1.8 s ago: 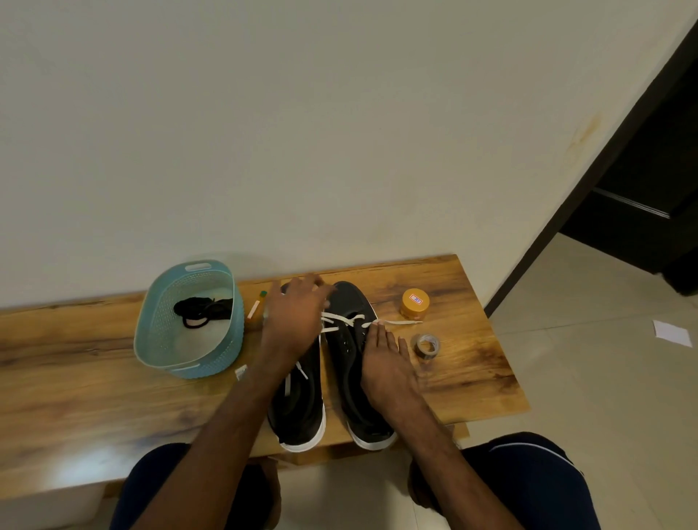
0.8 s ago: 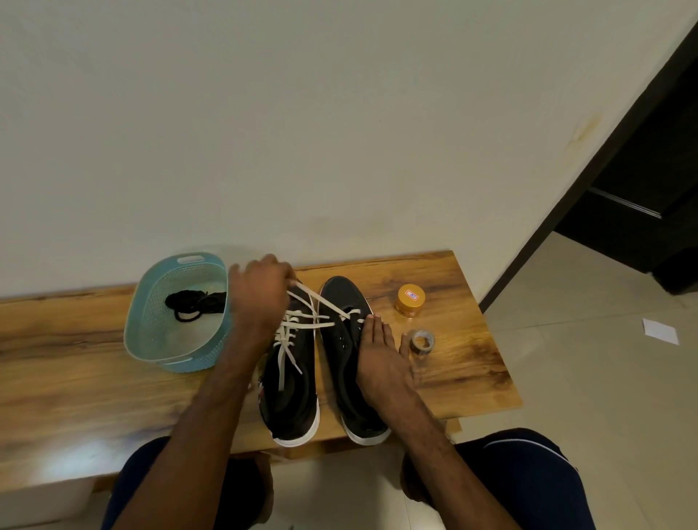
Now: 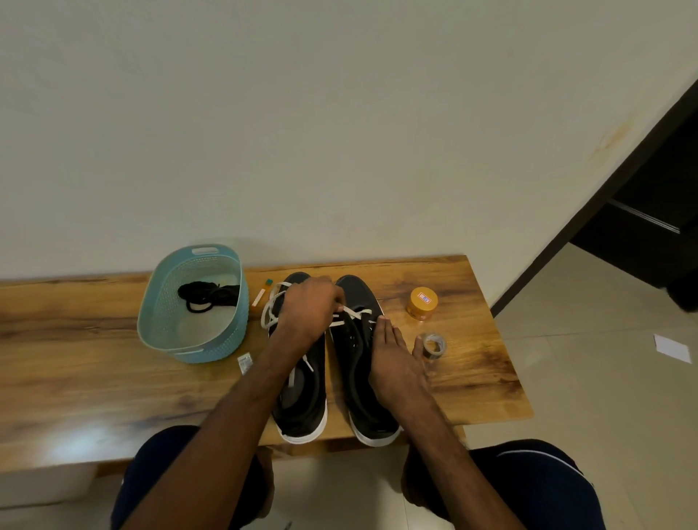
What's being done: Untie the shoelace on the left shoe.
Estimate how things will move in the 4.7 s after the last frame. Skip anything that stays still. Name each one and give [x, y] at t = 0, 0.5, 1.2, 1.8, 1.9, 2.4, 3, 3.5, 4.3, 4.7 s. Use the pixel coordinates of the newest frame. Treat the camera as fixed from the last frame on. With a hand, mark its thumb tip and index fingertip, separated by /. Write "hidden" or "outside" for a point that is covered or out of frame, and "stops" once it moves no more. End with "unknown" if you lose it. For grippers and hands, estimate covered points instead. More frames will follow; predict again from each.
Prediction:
white shoelace: [349, 315] [318, 319] [358, 312] [352, 317] [369, 305] [353, 313] [362, 313] [384, 295] [402, 300] [393, 299]
left hand: [339, 302]/[340, 301] [282, 299]/[275, 287] [343, 352]/[342, 313] [343, 351]/[340, 311] [342, 350]/[340, 312] [343, 346]/[340, 312] [340, 345]/[340, 311] [341, 334]/[335, 317] [356, 315]/[358, 307] [357, 315]/[360, 305]
right hand: [376, 361]/[385, 312] [367, 349]/[371, 304] [387, 304]/[382, 306] [371, 320]/[366, 305] [399, 299]/[397, 290] [356, 321]/[353, 311] [389, 295]/[384, 279] [393, 295]/[392, 294] [363, 326]/[380, 319] [369, 321]/[373, 322]

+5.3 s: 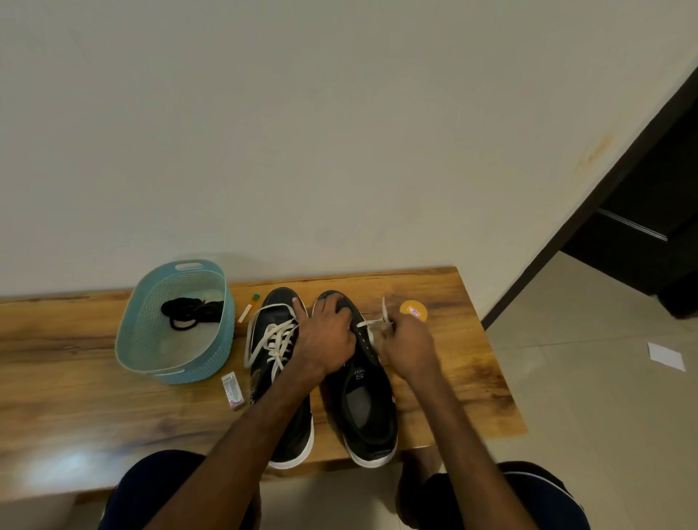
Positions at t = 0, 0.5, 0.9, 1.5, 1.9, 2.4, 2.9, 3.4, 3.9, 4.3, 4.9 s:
white shoelace: [376, 321] [332, 313] [360, 324] [363, 321] [339, 312] [292, 303] [313, 300] [305, 316] [309, 318] [311, 320] [331, 310]
left hand: [348, 330]/[345, 327] [302, 299]/[295, 291] [341, 321]/[337, 308] [341, 328]/[344, 319] [309, 304]/[309, 294] [346, 329]/[352, 312] [260, 284]/[257, 274] [307, 323]/[303, 302] [330, 364]/[321, 321] [330, 359]/[322, 323] [331, 358]/[323, 327]
right hand: [382, 329]/[384, 324] [354, 333]/[365, 334] [350, 338]/[358, 329] [351, 340]/[362, 319] [352, 339]/[373, 317] [349, 340]/[388, 302] [354, 338]/[393, 301] [348, 333]/[342, 316] [330, 339]/[324, 326] [345, 335]/[338, 324] [339, 331]/[333, 322]

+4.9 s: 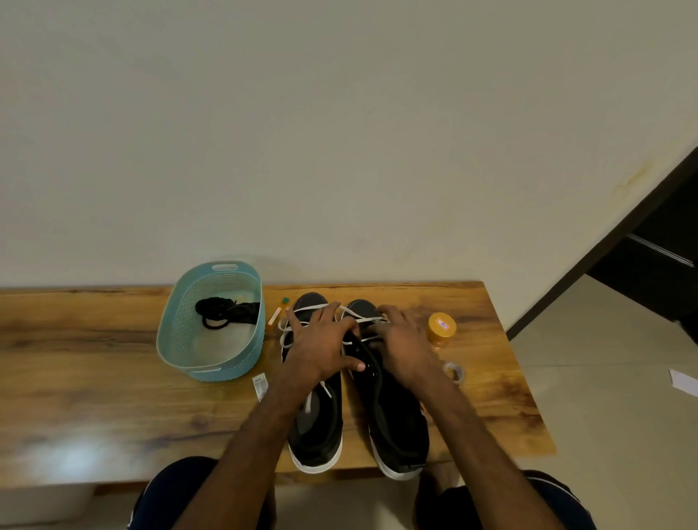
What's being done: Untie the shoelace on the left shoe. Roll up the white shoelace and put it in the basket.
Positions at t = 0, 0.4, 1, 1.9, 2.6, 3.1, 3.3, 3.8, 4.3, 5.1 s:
white shoelace: [363, 318] [395, 321] [377, 324] [380, 307] [399, 296] [365, 287] [363, 318] [382, 393] [427, 364] hidden
left hand: [363, 365]/[355, 335] [358, 361]/[353, 335] [358, 362]/[352, 335] [353, 300]/[371, 306] [376, 320]/[391, 320] [361, 305]/[373, 301] [359, 340]/[359, 328] [325, 304]/[329, 310] [390, 244]/[441, 240] [481, 244]/[566, 266]
right hand: [371, 339]/[364, 330] [449, 302]/[452, 302] [419, 310]/[420, 307] [392, 331]/[393, 320] [441, 248]/[432, 235] [382, 265]/[372, 263] [389, 293]/[379, 303] [346, 335]/[325, 382] unknown

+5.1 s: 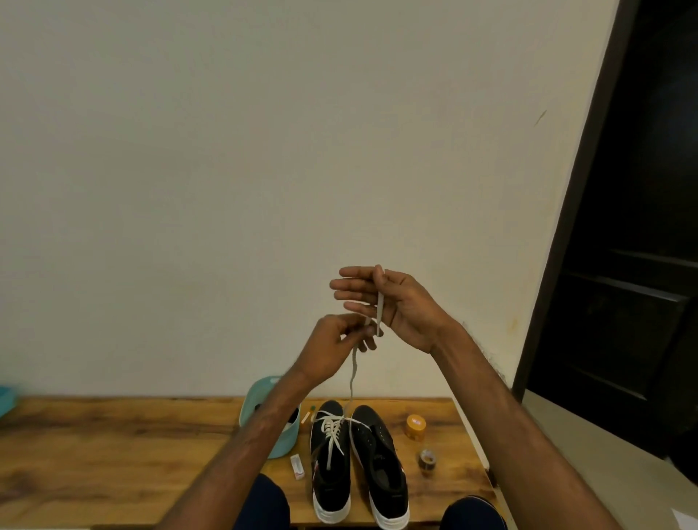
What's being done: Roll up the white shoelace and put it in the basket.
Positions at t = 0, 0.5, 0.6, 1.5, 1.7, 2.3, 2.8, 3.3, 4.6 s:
white shoelace: [378, 315] [365, 331] [361, 332] [377, 361] [371, 364] [378, 320] [377, 344] [373, 382] [389, 384]
left hand: [367, 326]/[378, 328] [358, 317]/[361, 329] [359, 308]/[359, 323] [372, 337]/[367, 345] [371, 318]/[368, 329] [366, 334]/[364, 354] [355, 340]/[363, 358] [363, 339]/[360, 358] [373, 395]/[386, 394]
right hand: [371, 269]/[340, 278] [360, 321]/[358, 349] [358, 321]/[357, 356] [384, 312]/[342, 366] [387, 304]/[336, 375] [392, 285]/[345, 319] [397, 291]/[336, 333] [380, 333]/[341, 395] [382, 344]/[369, 375]

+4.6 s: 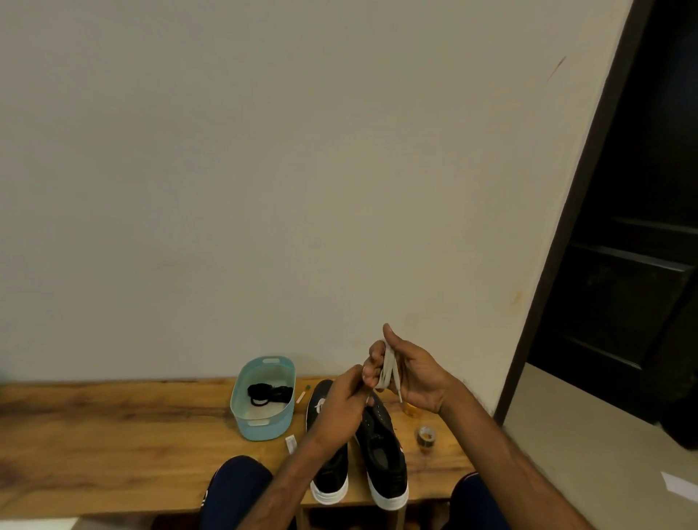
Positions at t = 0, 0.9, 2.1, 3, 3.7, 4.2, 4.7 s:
white shoelace: [388, 369] [380, 376] [358, 375] [323, 408] [277, 367] [250, 416] [248, 422]
left hand: [371, 381]/[385, 379] [365, 374]/[365, 392] [370, 389]/[366, 385] [323, 416]/[322, 425] [273, 379]/[270, 385] [233, 383]/[221, 382] [231, 386]/[220, 385]
right hand: [380, 326]/[366, 361] [374, 352]/[381, 384] [368, 356]/[355, 377] [327, 399]/[321, 406] [275, 368]/[278, 365] [259, 414]/[260, 416] [256, 417]/[253, 419]

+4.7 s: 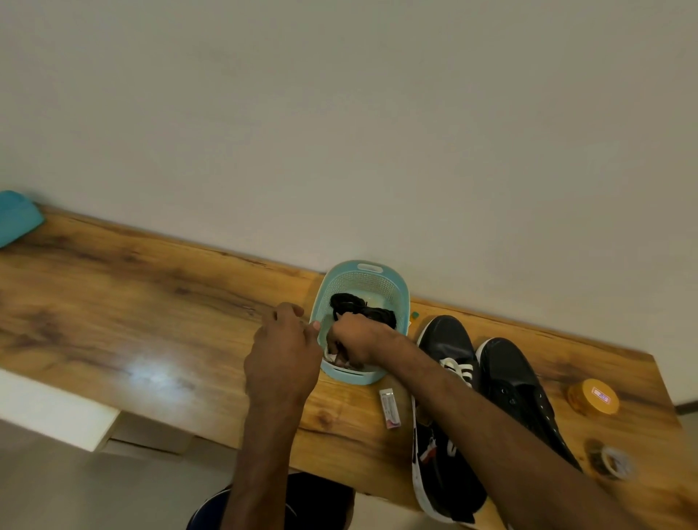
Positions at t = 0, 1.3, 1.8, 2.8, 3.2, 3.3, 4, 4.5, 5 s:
black sneaker with white sole: [442, 437] [471, 438] [492, 476] [492, 476] [495, 485] [495, 487] [496, 500] [493, 490] [493, 490]
black sneaker with white sole: [523, 413] [617, 494] hidden hidden hidden hidden hidden hidden hidden
white shoelace: [330, 354] [364, 363] stops
white shoelace: [458, 372] [458, 372] [483, 418] [483, 416] [484, 419] [486, 424] [486, 424] [485, 419] [500, 419]
left hand: [314, 317]/[296, 307] [450, 431]/[469, 375] [474, 466]/[466, 387] [477, 434]/[480, 425] [475, 419]/[477, 424] [473, 405]/[476, 420] [469, 425]/[471, 425] [460, 406]/[476, 412] [478, 370]/[486, 402]
right hand: [342, 350]/[337, 349] [529, 456]/[516, 387] [499, 453]/[504, 451] [495, 446]/[487, 415] [485, 442]/[484, 428] [482, 450]/[477, 430] [514, 405]/[506, 394] [514, 398]/[496, 432] [552, 387]/[505, 414]

